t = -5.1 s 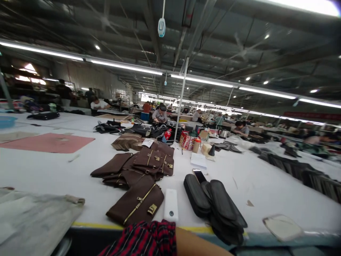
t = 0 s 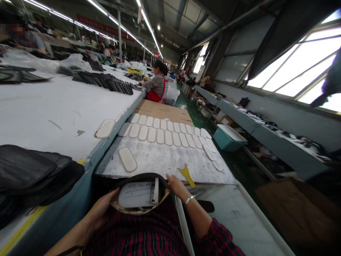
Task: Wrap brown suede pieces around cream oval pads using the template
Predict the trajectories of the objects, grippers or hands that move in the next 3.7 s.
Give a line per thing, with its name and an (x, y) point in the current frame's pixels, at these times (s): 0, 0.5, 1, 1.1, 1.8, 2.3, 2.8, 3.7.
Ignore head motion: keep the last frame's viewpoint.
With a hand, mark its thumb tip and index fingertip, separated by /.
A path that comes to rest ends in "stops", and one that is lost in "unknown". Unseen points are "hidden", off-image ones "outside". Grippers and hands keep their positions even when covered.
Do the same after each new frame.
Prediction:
brown suede piece: (145, 178) (137, 177) (144, 184) (147, 184) (146, 181) stops
left hand: (124, 190)/(129, 188) (126, 196)/(129, 186) (127, 195)/(128, 184) (128, 194)/(129, 179) (135, 184)/(131, 190) (122, 189)/(117, 201) (131, 180)/(130, 185) (120, 193)/(113, 202)
right hand: (165, 183)/(165, 181) (152, 189)/(153, 189) (171, 190)/(168, 188) (169, 191)/(167, 190) (164, 181)/(165, 185) (173, 192)/(171, 193) (163, 182)/(164, 182) (171, 191)/(173, 200)

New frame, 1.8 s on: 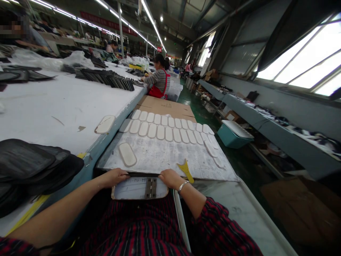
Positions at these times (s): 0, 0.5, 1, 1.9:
left hand: (130, 178)/(127, 184) (119, 183)/(114, 194) (127, 175)/(126, 179) (115, 186)/(109, 195)
right hand: (160, 176)/(162, 180) (169, 187)/(167, 188) (159, 177)/(160, 177) (167, 186)/(169, 195)

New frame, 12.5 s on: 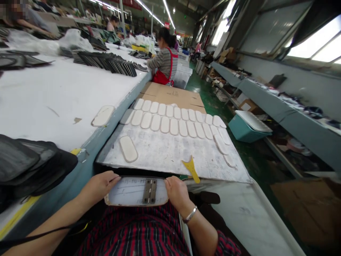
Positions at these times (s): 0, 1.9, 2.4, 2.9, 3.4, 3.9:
cream oval pad: (128, 149) hidden (127, 146) (132, 133) (139, 193) (134, 192)
right hand: (166, 180)/(167, 187) (153, 164)/(153, 164) (131, 165)/(130, 155) (136, 150)/(146, 134) (159, 206)/(159, 182) (151, 206)/(155, 182)

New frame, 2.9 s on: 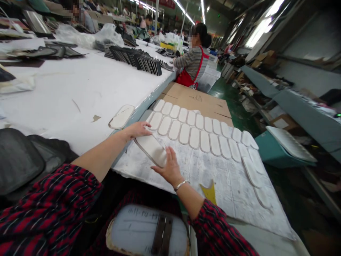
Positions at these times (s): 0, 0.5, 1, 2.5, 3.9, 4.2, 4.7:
translucent oval template with metal hinge: (148, 232) (148, 232) (145, 236) stops
cream oval pad: (151, 148) outside (147, 251) (149, 239) (149, 245) (148, 239) (148, 239)
left hand: (153, 135)/(151, 128) (101, 194)/(122, 187) (124, 236)/(123, 207) outside/(179, 242) outside/(176, 240) (108, 212)/(107, 213) (120, 221)/(112, 218)
right hand: (152, 168)/(167, 149) outside/(180, 236) outside/(173, 229) (210, 253)/(207, 239) (185, 243)/(189, 244) (186, 245)/(188, 249) (184, 240)/(190, 240)

